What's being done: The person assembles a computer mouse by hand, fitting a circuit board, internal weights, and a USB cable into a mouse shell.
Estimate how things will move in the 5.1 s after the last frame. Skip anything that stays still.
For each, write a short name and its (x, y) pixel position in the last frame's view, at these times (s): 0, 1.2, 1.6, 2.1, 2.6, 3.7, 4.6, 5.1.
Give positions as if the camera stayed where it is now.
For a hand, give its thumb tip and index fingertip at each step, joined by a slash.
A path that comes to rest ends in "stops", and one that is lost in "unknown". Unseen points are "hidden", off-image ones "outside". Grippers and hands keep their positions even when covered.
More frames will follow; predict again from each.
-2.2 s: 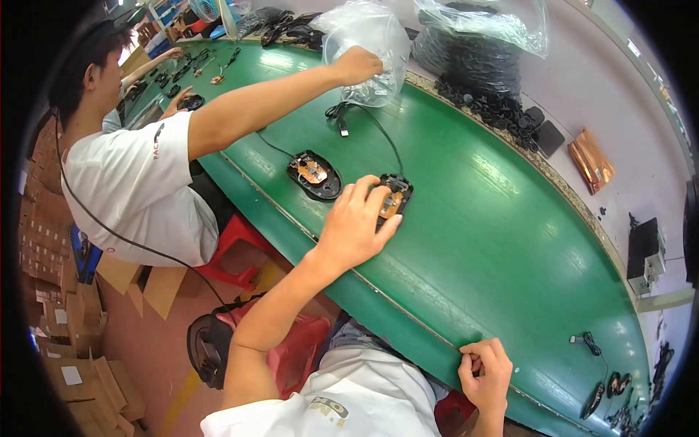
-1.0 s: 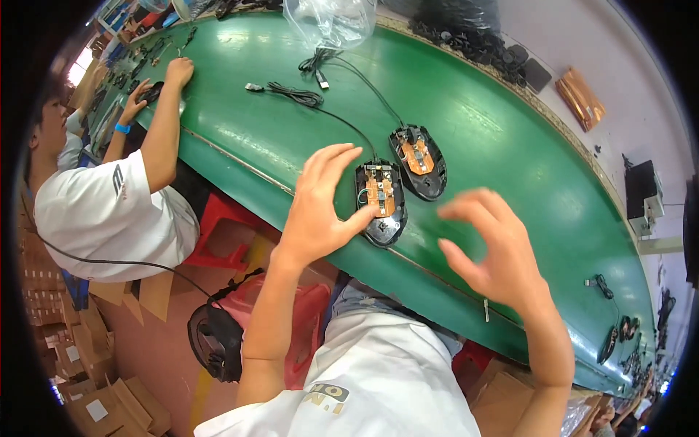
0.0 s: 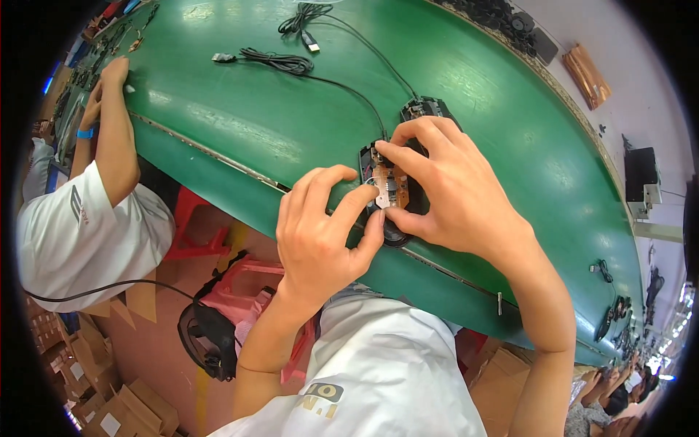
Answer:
black mouse bottom shell: (390, 197) (414, 205) (413, 205) (414, 208) (416, 215) (417, 229) (446, 224) (451, 215)
orange and green circuit board: (389, 184) (408, 190) (413, 192) (413, 195) (418, 202) (425, 209) (447, 210) (465, 204)
left hand: (368, 215)/(372, 193) (388, 214)/(395, 194) (390, 219)/(399, 202) (387, 224)/(398, 206) (380, 231)/(397, 214) (394, 233)/(409, 197) (411, 237)/(418, 198) (436, 251)/(437, 207)
right hand: (402, 198)/(387, 147) (415, 205)/(408, 129) (446, 174)/(423, 139) (448, 166)/(427, 152) (450, 177)/(431, 170) (431, 222)/(424, 169) (453, 227)/(443, 175) (468, 226)/(472, 172)

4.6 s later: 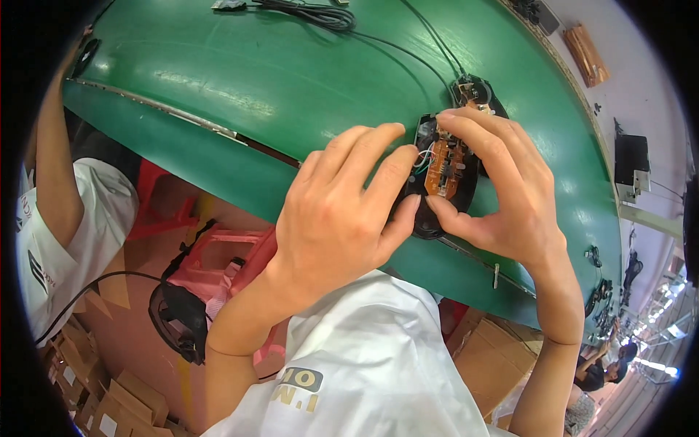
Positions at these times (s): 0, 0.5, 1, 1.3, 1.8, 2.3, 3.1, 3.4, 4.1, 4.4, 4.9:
black mouse bottom shell: (439, 184) (444, 173) (445, 197) (445, 197) (445, 197) (445, 197) (445, 197) (445, 197) (445, 197) (445, 188) (490, 152)
orange and green circuit board: (446, 165) (469, 159) (504, 152) (518, 162) (529, 160) (560, 161) (590, 227) (573, 260) (519, 230) (490, 195) (533, 190)
black bundled USB cable: (322, 15) (322, 15) (335, 24) (338, 20) (349, 24) (361, 20) outside outside (328, 32) (310, 70) outside
left hand: (397, 199)/(407, 151) (425, 215)/(429, 163) (460, 149)/(470, 132) (455, 153)/(451, 150) (471, 152)/(467, 149) (493, 113)/(486, 107) (508, 113)/(538, 127) (506, 114)/(538, 125) (435, 155)/(434, 158) (427, 161)/(407, 173) (435, 97)/(416, 106)
right hand: (447, 188)/(442, 123) (465, 187)/(476, 122) (503, 191)/(523, 108) (516, 195)/(520, 108) (525, 180)/(535, 118) (554, 179)/(561, 109) (622, 201)/(555, 189) (608, 238)/(536, 240) (528, 251)/(509, 222) (498, 213)/(477, 192) (525, 206)/(526, 174)

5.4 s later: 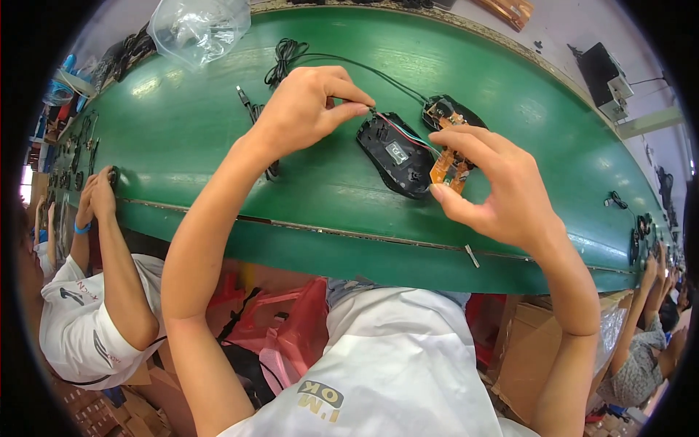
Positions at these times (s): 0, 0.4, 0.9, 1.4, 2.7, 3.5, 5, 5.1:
black mouse bottom shell: (396, 154) (396, 154) (396, 154) (396, 154) (440, 154) (443, 149) (446, 151) (449, 152)
orange and green circuit board: (451, 169) (442, 177) (447, 183) (447, 183) (464, 132) (468, 127) (478, 167) (487, 142)
black bundled USB cable: (260, 126) (271, 156) (284, 157) (284, 149) (284, 117) (282, 111) (297, 128) (296, 128)
left hand: (358, 111)/(362, 108) (363, 108)/(368, 107) (374, 110)/(374, 108) (371, 120)/(373, 118) (386, 118)/(395, 120) (385, 112)/(397, 113) (413, 122)/(411, 114) (414, 121)/(412, 114)
right hand: (453, 188)/(445, 145) (434, 196)/(437, 146) (439, 200)/(443, 153) (446, 201)/(442, 148) (465, 140)/(455, 121) (482, 102)/(452, 121) (487, 186)/(475, 154) (491, 169)/(480, 138)

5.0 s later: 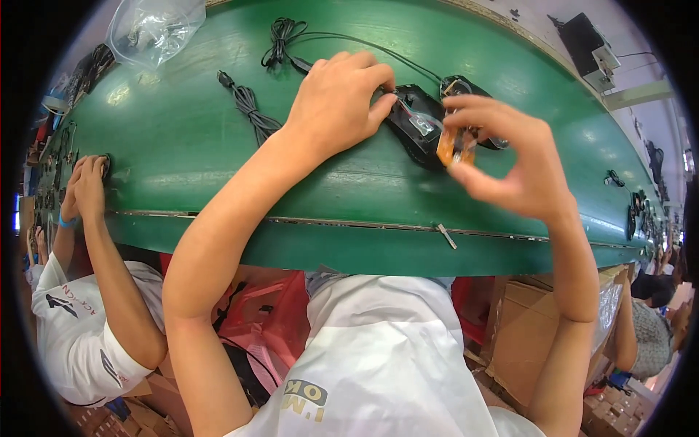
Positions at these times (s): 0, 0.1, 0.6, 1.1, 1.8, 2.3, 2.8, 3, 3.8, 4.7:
black mouse bottom shell: (419, 126) (424, 126) (429, 125) (429, 135) (436, 142) (438, 146) (444, 150) (445, 151) (452, 157) (463, 166)
orange and green circuit board: (458, 142) (466, 113) (446, 84) (436, 156) (451, 172) (471, 145) (452, 144) (453, 146) hidden (458, 151)
black bundled USB cable: (256, 116) (255, 115) (259, 114) (273, 118) (281, 117) (286, 118) (290, 119) (292, 120) (305, 118) (276, 113)
left hand: (382, 97)/(380, 89) (384, 96)/(381, 88) (386, 95)/(386, 88) (393, 98)/(390, 96) (413, 116)/(403, 98) (409, 115)/(410, 96) (416, 116)/(418, 100) (417, 117)/(421, 102) (421, 121)/(435, 111) (437, 149)/(449, 113)
right hand: (469, 163)/(453, 128) (472, 144)/(458, 109) (450, 98)/(444, 76) (445, 186)/(429, 133) (456, 192)/(445, 141) (479, 167)/(466, 114) (460, 161)/(451, 112) (460, 164)/(451, 116) unknown

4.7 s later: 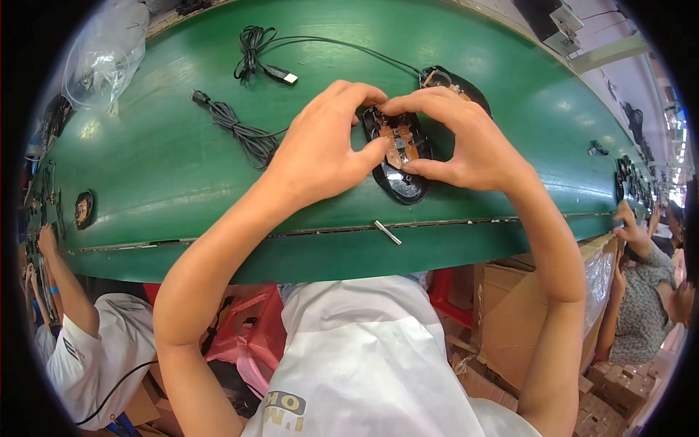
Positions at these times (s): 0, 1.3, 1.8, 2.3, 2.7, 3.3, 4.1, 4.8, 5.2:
black mouse bottom shell: (398, 155) (358, 160) (357, 164) (332, 153) (315, 147) (314, 146) (315, 145) (272, 131) (284, 148)
orange and green circuit board: (398, 140) (354, 148) (355, 148) (336, 142) hidden hidden hidden hidden (287, 135)
left hand: (375, 142)/(383, 103) (333, 166)/(328, 152) (329, 162)/(332, 142) (324, 155)/(331, 137) (308, 147)/(306, 146) (312, 146)/(309, 145) (316, 144)/(315, 143) (281, 133)/(281, 127) (270, 140)/(271, 142)
right hand: (414, 158)/(393, 113) (375, 169)/(344, 125) (371, 170)/(344, 123) (338, 158)/(331, 122) (338, 156)/(336, 135) (335, 155)/(331, 132) (342, 154)/(334, 131) (284, 133)/(292, 106) (531, 76)/(537, 67)

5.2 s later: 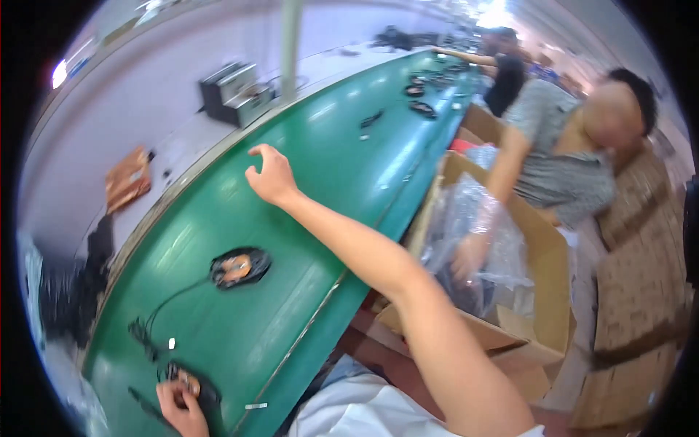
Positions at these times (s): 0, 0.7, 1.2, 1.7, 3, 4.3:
black mouse bottom shell: (192, 389) (187, 367) hidden hidden (208, 376) hidden
orange and green circuit board: (187, 381) hidden hidden hidden (202, 375) hidden
left hand: (183, 391)/(184, 392) (190, 393)/(191, 389) (193, 394)/(194, 389) (193, 393)/(194, 388) (203, 390)/(202, 386) (171, 420)/(179, 429)
right hand: (257, 173)/(255, 158) (300, 128)/(314, 117) (314, 119)/(330, 108) (318, 124)/(328, 118) (334, 115)/(351, 107) (323, 66)/(326, 62)

